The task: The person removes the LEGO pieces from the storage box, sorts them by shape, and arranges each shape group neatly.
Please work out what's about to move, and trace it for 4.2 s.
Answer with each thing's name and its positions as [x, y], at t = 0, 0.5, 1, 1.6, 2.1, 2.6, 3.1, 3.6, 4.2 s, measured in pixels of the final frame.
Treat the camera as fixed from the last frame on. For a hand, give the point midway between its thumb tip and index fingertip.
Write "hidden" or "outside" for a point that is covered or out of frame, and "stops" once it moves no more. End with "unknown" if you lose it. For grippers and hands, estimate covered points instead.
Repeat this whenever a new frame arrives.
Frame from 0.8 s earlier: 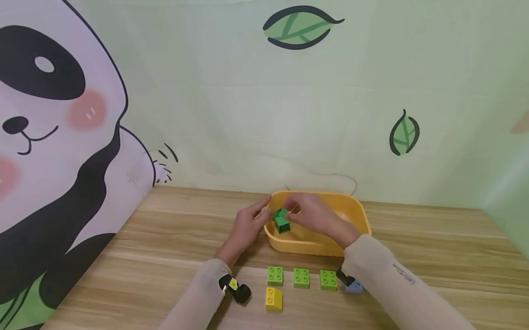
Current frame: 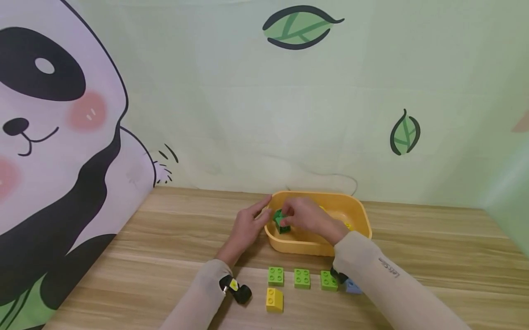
dark green sloped toy brick: [283, 225] [283, 225] [282, 227] [282, 228] [284, 223] [289, 218] [292, 224] [296, 237] [302, 253]
right hand: [278, 216] [277, 217] [278, 221] [277, 225] [278, 218] [283, 214] [286, 219] [289, 231] [294, 249]

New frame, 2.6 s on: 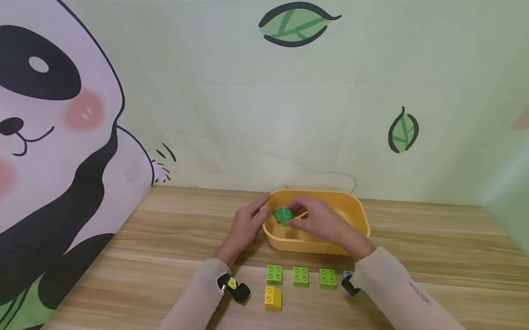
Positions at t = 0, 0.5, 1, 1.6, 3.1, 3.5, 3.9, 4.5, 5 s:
dark green sloped toy brick: [287, 216] [290, 223] [294, 236] [300, 252] [300, 287] [301, 292] [300, 296] [300, 299] [300, 300]
right hand: [281, 213] [284, 218] [287, 230] [292, 247] [292, 278] [293, 286] [290, 289] stops

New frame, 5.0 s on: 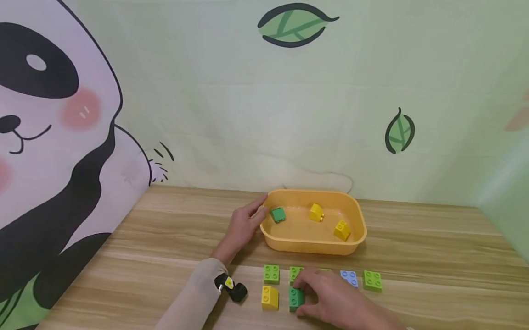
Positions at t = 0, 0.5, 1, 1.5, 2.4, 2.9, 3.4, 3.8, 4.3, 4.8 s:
right hand: [287, 292] [288, 291] [288, 292] [290, 274] [297, 218] [302, 206] [307, 201] [309, 202] [307, 204] [307, 207]

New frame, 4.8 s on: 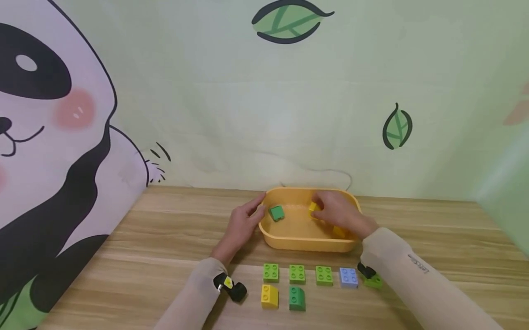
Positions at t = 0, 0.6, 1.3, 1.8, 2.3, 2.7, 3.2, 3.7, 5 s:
yellow sloped toy brick: [314, 210] [314, 208] [316, 215] [318, 233] [322, 255] [325, 268] [325, 277] [328, 296] [327, 308]
right hand: [305, 205] [306, 203] [309, 210] [310, 227] [314, 247] [316, 261] [316, 270] [319, 286] [316, 293]

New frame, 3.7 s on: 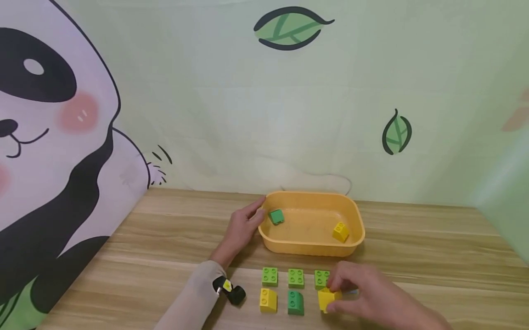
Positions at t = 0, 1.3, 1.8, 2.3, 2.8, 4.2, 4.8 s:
yellow sloped toy brick: [327, 300] [326, 312] [324, 310] [324, 306] [325, 305] stops

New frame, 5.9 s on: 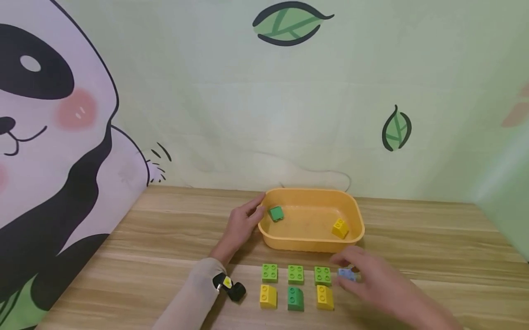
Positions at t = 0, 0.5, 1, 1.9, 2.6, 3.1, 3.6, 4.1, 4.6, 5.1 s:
yellow sloped toy brick: [340, 228] [340, 228] [340, 228] [339, 228] [339, 228] [343, 218] [338, 216] [338, 229] [340, 246] [343, 262]
right hand: [322, 266] [328, 232] [332, 216] [329, 220] [326, 221] [330, 212] [329, 210] [328, 221] [331, 240] [334, 254]

